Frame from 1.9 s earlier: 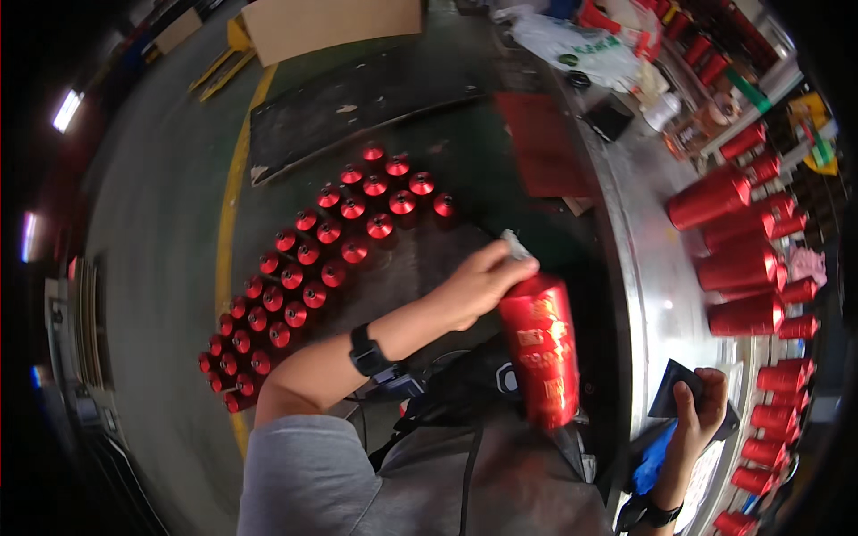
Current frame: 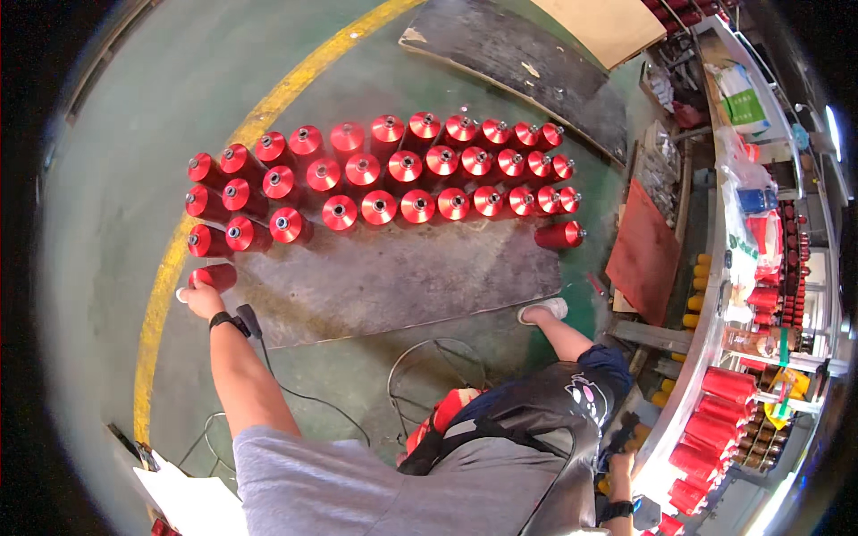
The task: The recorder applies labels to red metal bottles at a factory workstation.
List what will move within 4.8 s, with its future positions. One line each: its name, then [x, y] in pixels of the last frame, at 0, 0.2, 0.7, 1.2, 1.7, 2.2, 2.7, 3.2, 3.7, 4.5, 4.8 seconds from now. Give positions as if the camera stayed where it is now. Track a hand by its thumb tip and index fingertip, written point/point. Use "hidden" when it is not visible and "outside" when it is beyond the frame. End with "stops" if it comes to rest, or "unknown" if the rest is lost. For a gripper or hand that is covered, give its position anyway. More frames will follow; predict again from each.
red metal bottle: [212, 279] [215, 273] [226, 252] hidden hidden hidden hidden hidden hidden hidden hidden
dark blue scraper card: hidden hidden [596, 466] [643, 486] [617, 520] [634, 515] [627, 530] outside outside outside outside
red metal bottle: [728, 385] [728, 385] [728, 385] [728, 385] [724, 389] [683, 457] [620, 511] [625, 505] stops
left hand: [209, 250]/[199, 262] [218, 239]/[204, 252] [256, 252]/[243, 256] [598, 247]/[599, 239] [728, 404]/[754, 379] [716, 456]/[715, 444] [637, 524]/[635, 507] [640, 514]/[638, 498] [655, 491]/[650, 475] [670, 488]/[672, 480] [670, 488]/[673, 482]
right hand: [603, 463]/[612, 459] [607, 461]/[615, 458] [599, 461]/[619, 447] [646, 480]/[652, 471] [624, 518]/[625, 513] [635, 507]/[646, 505] [609, 521]/[625, 531] [612, 520]/[628, 520] outside outside outside

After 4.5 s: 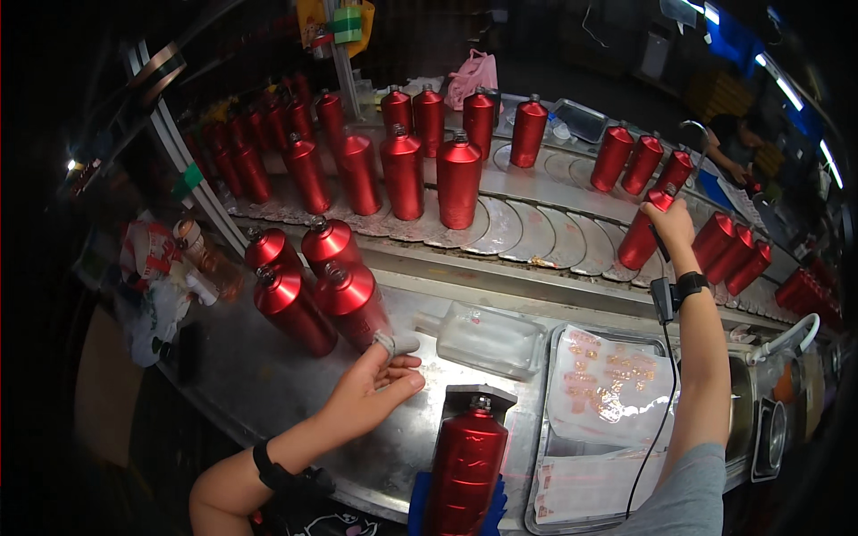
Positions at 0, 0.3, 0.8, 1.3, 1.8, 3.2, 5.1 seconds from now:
dark blue scraper card: [661, 244] [642, 233] [583, 211] [584, 219] [626, 231] [698, 279] [577, 222]
red metal bottle: [645, 230] [626, 223] [689, 225] [689, 225] [689, 225] [689, 225] hidden
red metal bottle: [459, 182] [459, 182] [459, 182] [571, 205] [612, 212] [697, 244] hidden
red metal bottle: hidden hidden [284, 165] [284, 165] [284, 165] [471, 187] [213, 312]
red metal bottle: hidden hidden hidden hidden [306, 164] [306, 164] [539, 211]
left hand: [415, 378]/[414, 346] [448, 311]/[442, 289] [483, 210]/[449, 194] [486, 142]/[445, 134] [535, 151]/[509, 143] [471, 130]/[444, 130] [194, 306]/[176, 276]
right hand: [647, 204]/[675, 207] [623, 196]/[653, 195] [560, 166]/[605, 135] [560, 189]/[591, 172] [606, 199]/[631, 185] [700, 233]/[723, 216] [544, 181]/[579, 165]

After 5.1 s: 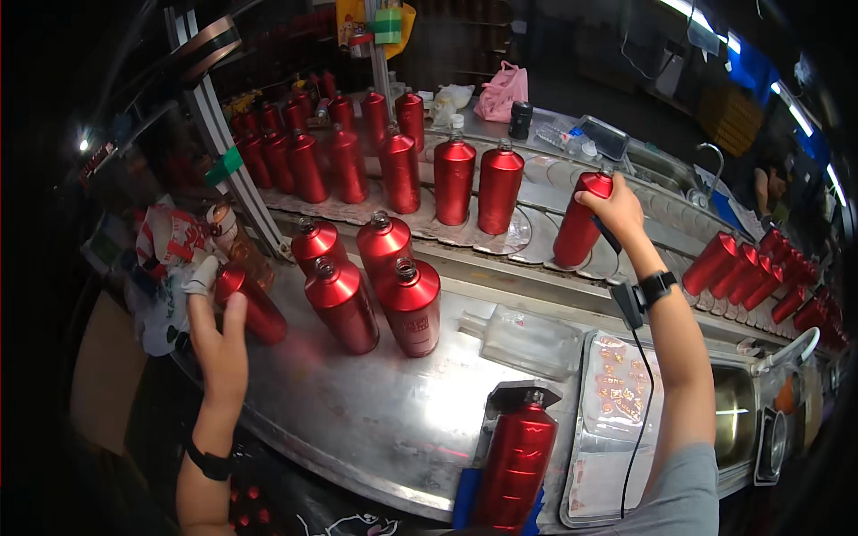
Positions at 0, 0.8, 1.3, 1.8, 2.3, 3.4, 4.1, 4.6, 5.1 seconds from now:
dark blue scraper card: [607, 234] [578, 214] [618, 232] [653, 257] hidden [565, 219] [633, 287] [661, 387] [669, 465]
red metal bottle: [581, 222] [236, 374] [219, 359] [220, 352] [201, 355] stops
red metal bottle: [499, 190] [558, 208] [595, 220] [630, 239] [473, 319] [260, 336] stops
red metal bottle: [307, 167] [307, 167] [307, 167] [307, 167] [307, 167] [552, 211] [588, 257] [312, 438] [254, 392]
left hand: [239, 295]/[216, 262] [252, 373]/[198, 340] [222, 348]/[177, 338] [216, 349]/[176, 345] [440, 418]/[356, 311] [274, 332]/[216, 316] [268, 368]/[221, 343] [357, 469]/[261, 398] [267, 383]/[202, 367]
right hand: [582, 196]/[610, 183] [549, 178]/[592, 158] [590, 202]/[618, 186] [631, 219]/[657, 208] [486, 369]/[485, 254] [546, 185]/[584, 178] [592, 240]/[618, 203] [447, 503]/[435, 374] [659, 414]/[656, 407]

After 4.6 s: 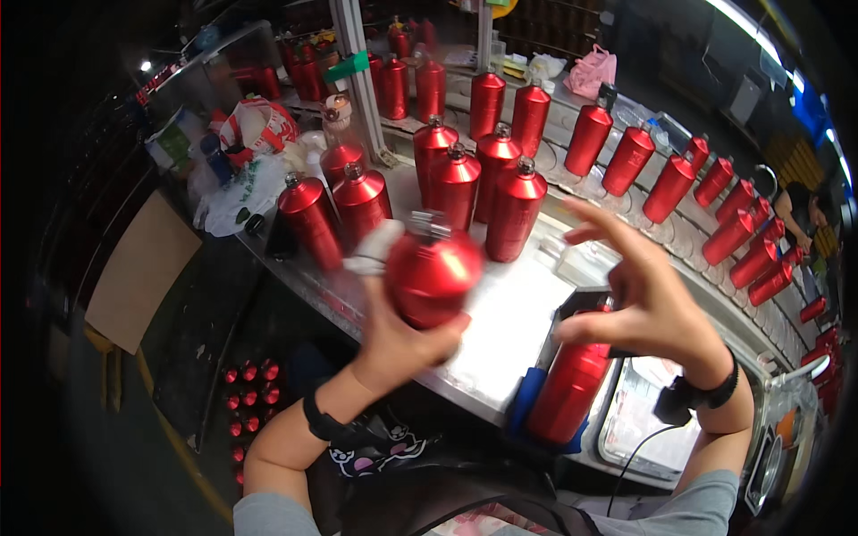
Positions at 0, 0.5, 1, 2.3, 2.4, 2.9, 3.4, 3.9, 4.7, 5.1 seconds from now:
dark blue scraper card: [706, 325] [700, 412] [670, 422] [721, 430] [720, 447] [725, 440] hidden hidden hidden hidden
red metal bottle: [432, 275] [347, 254] stops
gold-lettered label decal: hidden hidden [667, 360] [725, 396] [718, 421] [724, 405] [591, 343] [586, 347] stops
left hand: [463, 317]/[393, 227] [364, 248]/[301, 221] [385, 297]/[352, 247] [550, 390]/[540, 330] [553, 390]/[543, 331] [561, 393]/[554, 327] [567, 368]/[557, 316] [574, 350]/[566, 313] [574, 355]/[564, 315] [573, 359]/[562, 316]
right hand: [567, 329]/[575, 211] [700, 356]/[697, 353] [672, 386]/[672, 377] [730, 404]/[730, 403] [724, 418]/[725, 421] [730, 407]/[730, 401] [602, 358]/[607, 335] [603, 365]/[615, 340] [604, 332]/[608, 323] [584, 370]/[616, 331]

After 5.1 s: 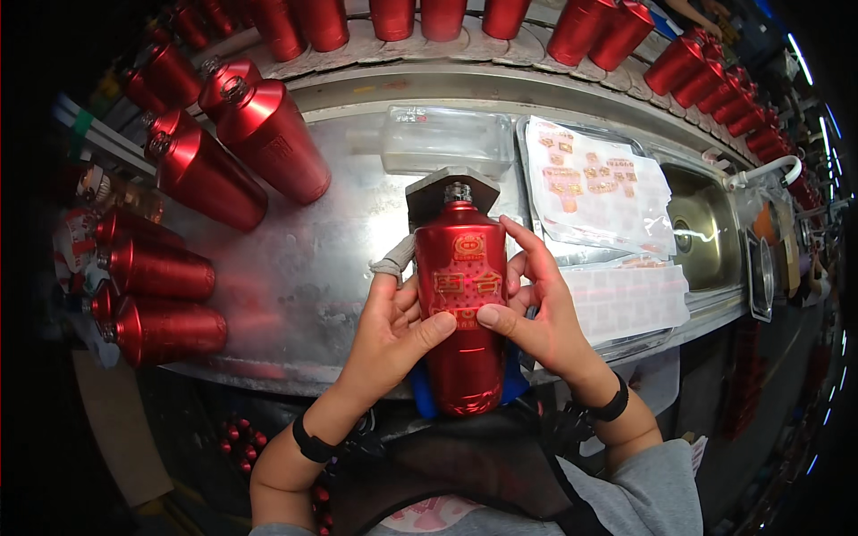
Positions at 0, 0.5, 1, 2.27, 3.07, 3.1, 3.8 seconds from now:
left hand: [451, 314]/[418, 240] [453, 319]/[419, 239] [455, 318]/[420, 241] [456, 251]/[430, 212] [446, 242]/[431, 209] [446, 242]/[431, 209] [456, 238]/[443, 212]
right hand: [478, 314]/[506, 223] [485, 311]/[503, 220] [478, 304]/[498, 222] [472, 255]/[480, 221] [464, 251]/[482, 222] [463, 250]/[482, 222] [475, 236]/[480, 222]

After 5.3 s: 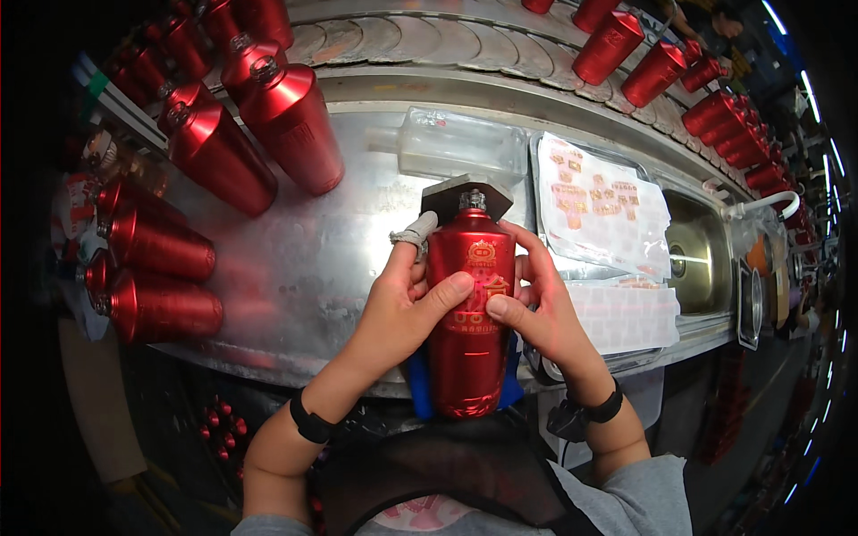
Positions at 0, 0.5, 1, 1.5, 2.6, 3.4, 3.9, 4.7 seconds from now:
dark blue scraper card: hidden hidden hidden hidden hidden hidden [551, 278] [523, 249]
gold-lettered label decal: [479, 287] [470, 284] [460, 287] [474, 288] [473, 292] [473, 294] [475, 285] [475, 285]
left hand: [468, 279]/[432, 222] [459, 312]/[428, 244] [461, 316]/[424, 248] [472, 288]/[426, 226] [469, 247]/[444, 211] [481, 241]/[454, 212] [474, 325]/[432, 251] [477, 326]/[437, 249]
right hand: [487, 303]/[507, 225] [490, 315]/[512, 230] [495, 309]/[508, 236] [490, 285]/[504, 235] [490, 251]/[492, 232] [482, 262]/[491, 233] [553, 268]/[560, 227] [518, 249]/[527, 232]

